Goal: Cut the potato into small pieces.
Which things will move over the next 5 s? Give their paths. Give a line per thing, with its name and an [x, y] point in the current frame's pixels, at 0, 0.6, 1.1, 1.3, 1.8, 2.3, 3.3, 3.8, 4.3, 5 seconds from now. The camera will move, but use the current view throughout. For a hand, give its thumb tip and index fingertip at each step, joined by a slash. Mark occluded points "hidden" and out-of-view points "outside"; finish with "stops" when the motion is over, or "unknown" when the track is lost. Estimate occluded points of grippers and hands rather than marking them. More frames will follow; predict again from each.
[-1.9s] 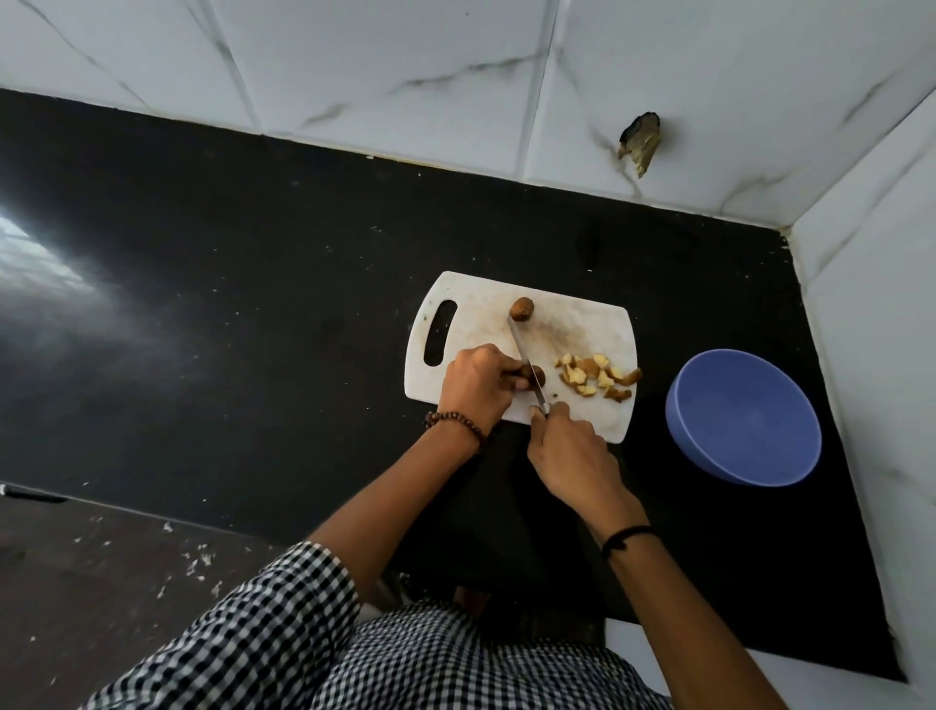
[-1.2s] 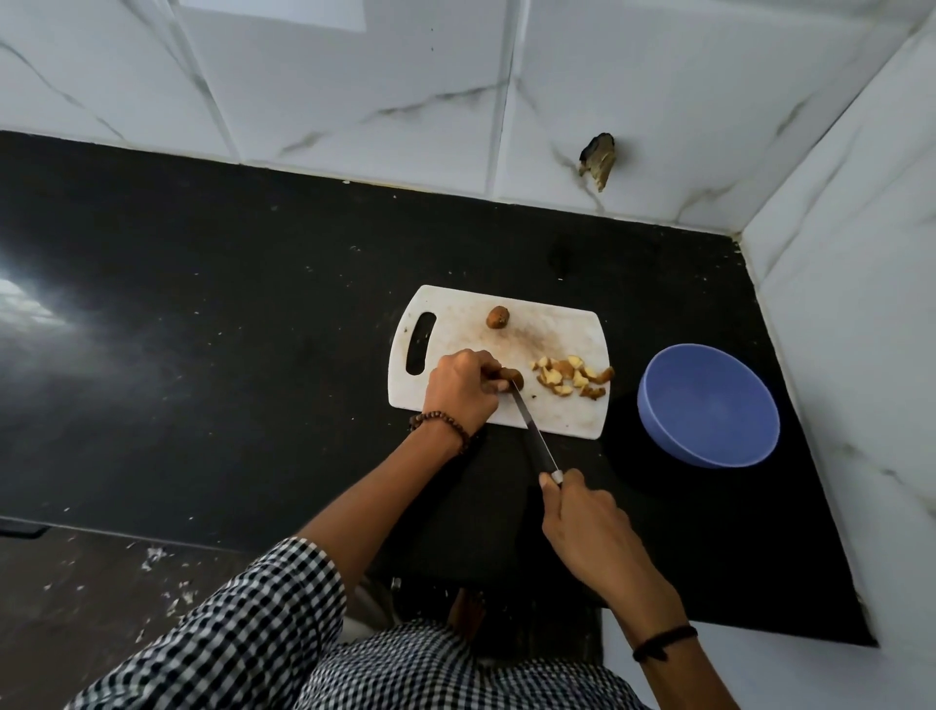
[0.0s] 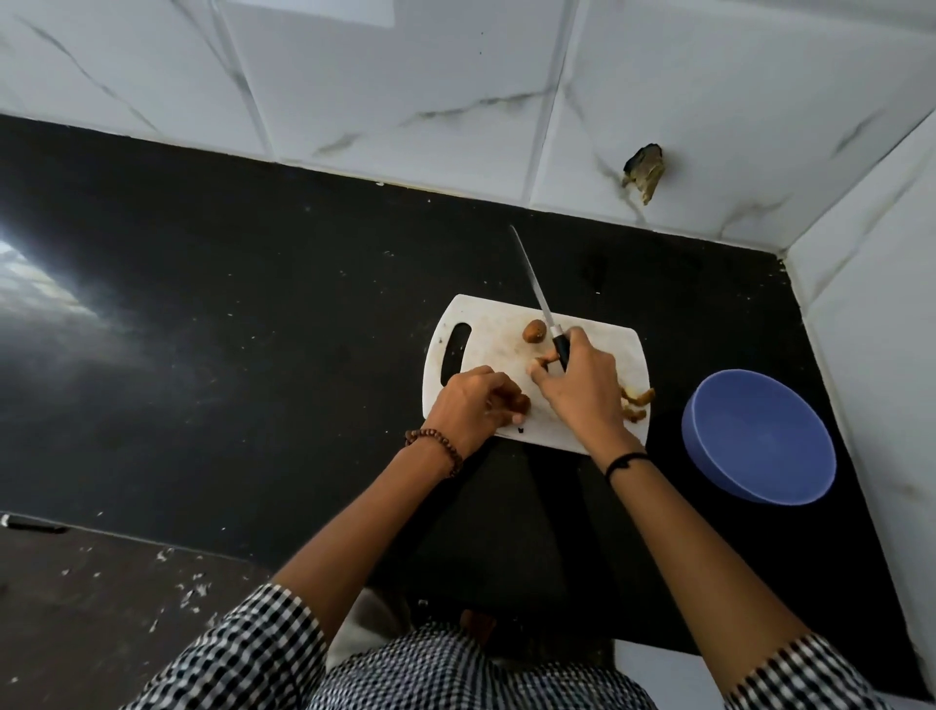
black-handled kitchen knife: [544, 305] [563, 288] [575, 404] [571, 406] [565, 400] [570, 431] [591, 451] [577, 441] [575, 435] [555, 424]
small brown potato: [518, 403] [525, 396] [552, 388] [549, 389] [550, 387] [551, 388] [521, 392] [512, 387] [519, 393] [528, 394]
brown potato half: [544, 359] [507, 328] stops
left hand: [521, 416]/[520, 398] [530, 408]/[530, 393] [550, 394]/[551, 379] [551, 395]/[548, 382] [549, 393]/[544, 380] [543, 393]/[546, 383] [527, 387]/[518, 380] [510, 394]/[519, 374] [522, 408]/[526, 381] [524, 394]/[521, 383]
right hand: [532, 362]/[555, 345] [545, 328]/[563, 344] [575, 426]/[575, 458] [571, 427]/[576, 456] [565, 425]/[576, 444] [569, 464]/[581, 473] [595, 474]/[592, 512] [579, 465]/[576, 502] [579, 458]/[572, 495] [555, 445]/[563, 473]

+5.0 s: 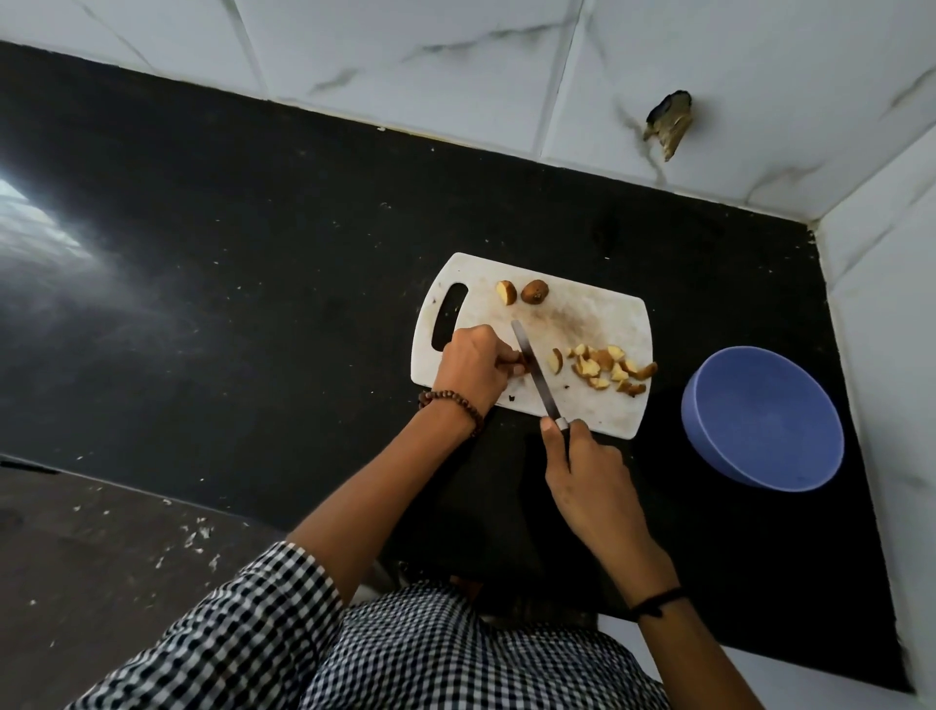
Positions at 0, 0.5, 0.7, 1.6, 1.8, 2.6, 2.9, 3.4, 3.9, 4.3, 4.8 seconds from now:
black-handled kitchen knife: [547, 395] [541, 390] [540, 389] [545, 399] [556, 424] [609, 435] [613, 414] [603, 374] [590, 376] [557, 383] [539, 390]
small brown potato: [522, 363] [520, 361] [520, 360] [519, 360] [520, 359] [543, 359] [536, 360] [524, 362] [522, 362] [535, 362] [530, 361]
small potato wedge: hidden hidden hidden hidden hidden hidden [550, 342] [520, 321] stops
left hand: [517, 362]/[516, 351] [513, 360]/[512, 352] [515, 360]/[511, 350] [514, 365]/[511, 356] [518, 364]/[512, 354] [564, 360]/[549, 331] [563, 347]/[556, 344] [520, 316]/[512, 312] [519, 359]/[537, 347] stops
right hand: [545, 417]/[552, 446] [540, 414]/[549, 438] [538, 418]/[551, 433] [546, 425]/[554, 440] [556, 453]/[562, 469] [607, 458]/[608, 498] [611, 435]/[606, 473] [601, 397]/[597, 431] [583, 396]/[580, 436] [547, 402]/[536, 443] [528, 406]/[522, 440]

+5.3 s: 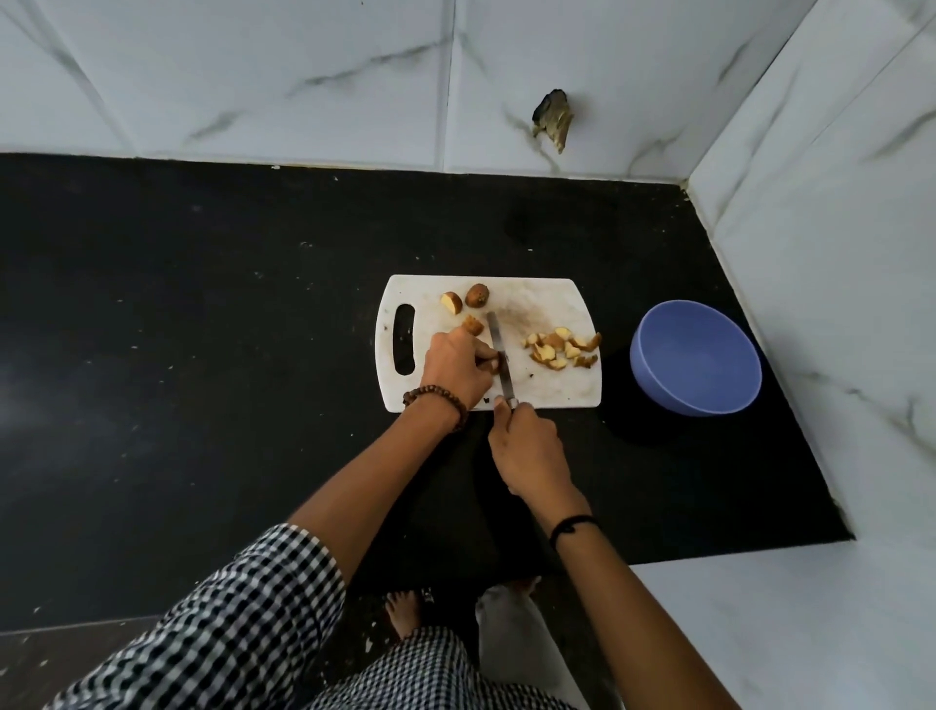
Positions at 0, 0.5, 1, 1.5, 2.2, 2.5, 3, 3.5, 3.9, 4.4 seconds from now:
black-handled kitchen knife: [506, 381] [526, 443] [556, 396] [589, 379] [563, 355] [547, 355] [528, 376] [519, 391] [515, 391] [507, 387]
small brown potato: [494, 362] [499, 362] [500, 363] [541, 350] hidden hidden hidden hidden hidden hidden
small potato wedge: [472, 325] [472, 325] [472, 325] [472, 325] [473, 324] [474, 324] [491, 367] stops
left hand: [490, 362]/[493, 352] [495, 359]/[490, 350] [511, 380]/[499, 346] [544, 357]/[541, 344] [495, 329]/[498, 306] [469, 327]/[474, 311] [501, 377]/[489, 362] [485, 365]/[485, 360] stops
right hand: [497, 394]/[504, 423] [523, 471]/[529, 493] [548, 426]/[550, 454] [578, 415]/[576, 443] [553, 381]/[558, 406] [539, 385]/[546, 412] [519, 394]/[517, 429] [517, 403]/[511, 434] stops

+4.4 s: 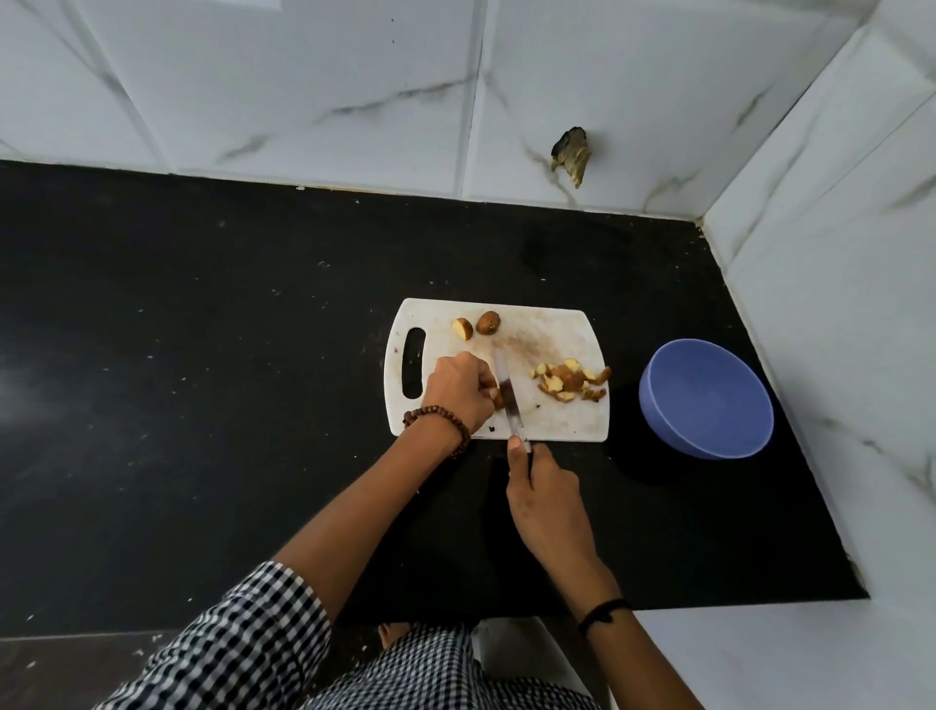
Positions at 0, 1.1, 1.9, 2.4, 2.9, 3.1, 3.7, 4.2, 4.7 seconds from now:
black-handled kitchen knife: [513, 417] [515, 446] [553, 481] [551, 461] [552, 453] [549, 449] [530, 444] [539, 440] [541, 428]
left hand: [488, 392]/[490, 386] [492, 389]/[493, 382] [515, 380]/[502, 377] [505, 383]/[493, 377] [501, 407]/[502, 385] [481, 395]/[498, 386] [492, 397]/[506, 382] [515, 396]/[507, 382] [498, 393]/[497, 380]
right hand: [517, 436]/[512, 461] [510, 465]/[510, 490] [553, 506]/[549, 539] [552, 485]/[544, 516] [554, 475]/[545, 511] [553, 473]/[543, 508] [530, 463]/[520, 498] [538, 459]/[525, 496] [541, 453]/[526, 489]

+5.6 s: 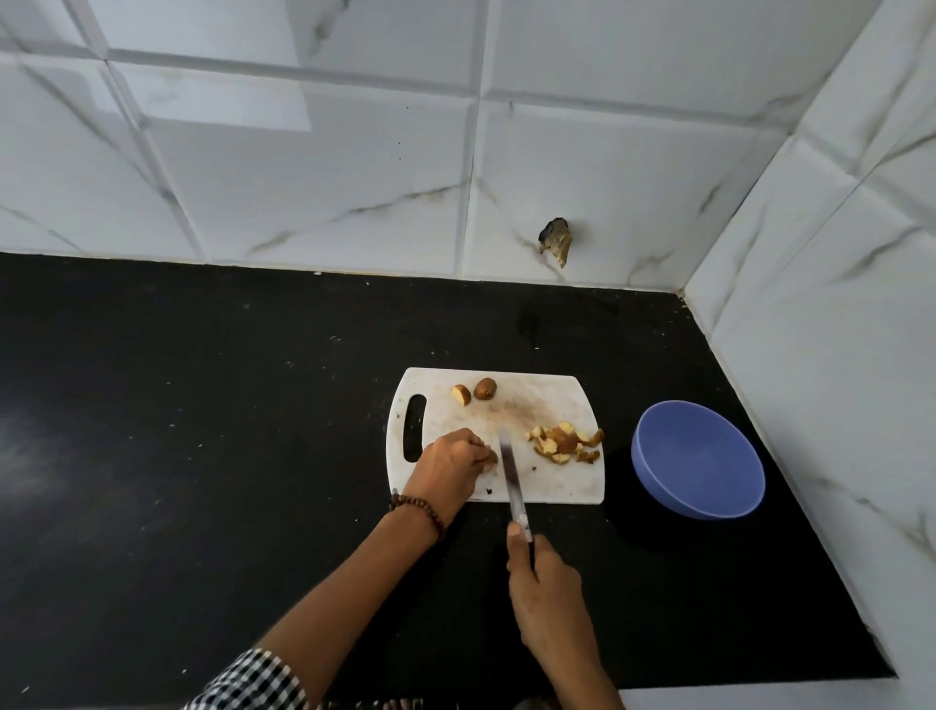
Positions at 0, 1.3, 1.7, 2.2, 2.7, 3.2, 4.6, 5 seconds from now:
black-handled kitchen knife: [516, 499] [499, 479] [521, 544] [510, 498] [511, 495] [507, 491] [522, 533] [538, 518]
right hand: [518, 517]/[507, 552] [497, 496]/[503, 516] [516, 572]/[523, 579] [507, 516]/[507, 545] [509, 516]/[509, 543] [504, 510]/[505, 534] [522, 565]/[528, 578] [534, 542]/[534, 575]

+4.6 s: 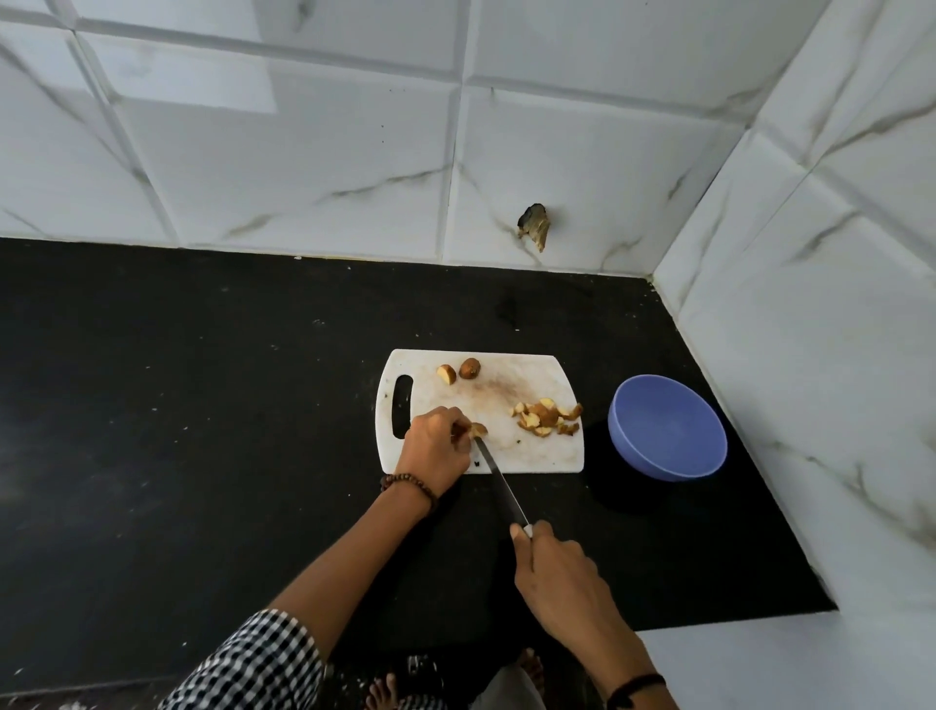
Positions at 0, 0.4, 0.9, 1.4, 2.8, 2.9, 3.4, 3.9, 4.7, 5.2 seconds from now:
black-handled kitchen knife: [510, 499] [526, 483] [535, 437] [575, 403] [523, 367] [525, 372] [509, 396] [503, 423] [499, 429] [493, 425]
brown potato half: [446, 375] [446, 375] [446, 375] [446, 375] [446, 373] [455, 381] [468, 420] stops
small potato wedge: [477, 430] [475, 431] [485, 425] [528, 415] hidden hidden hidden hidden hidden hidden
left hand: [470, 431]/[470, 423] [470, 443]/[467, 414] [487, 419]/[486, 413] [541, 431]/[533, 402] [456, 369]/[453, 366] [466, 378]/[459, 375] [492, 429]/[476, 408] [483, 431]/[475, 418] [471, 423]/[471, 419] [466, 425]/[467, 418]
right hand: [512, 528]/[517, 541] [524, 505]/[523, 537] [523, 461]/[529, 486] [564, 433]/[564, 454] [518, 395]/[527, 393] [520, 400]/[527, 400] [508, 423]/[514, 414] [504, 433]/[502, 459] [499, 440]/[501, 465] [489, 435]/[495, 456]

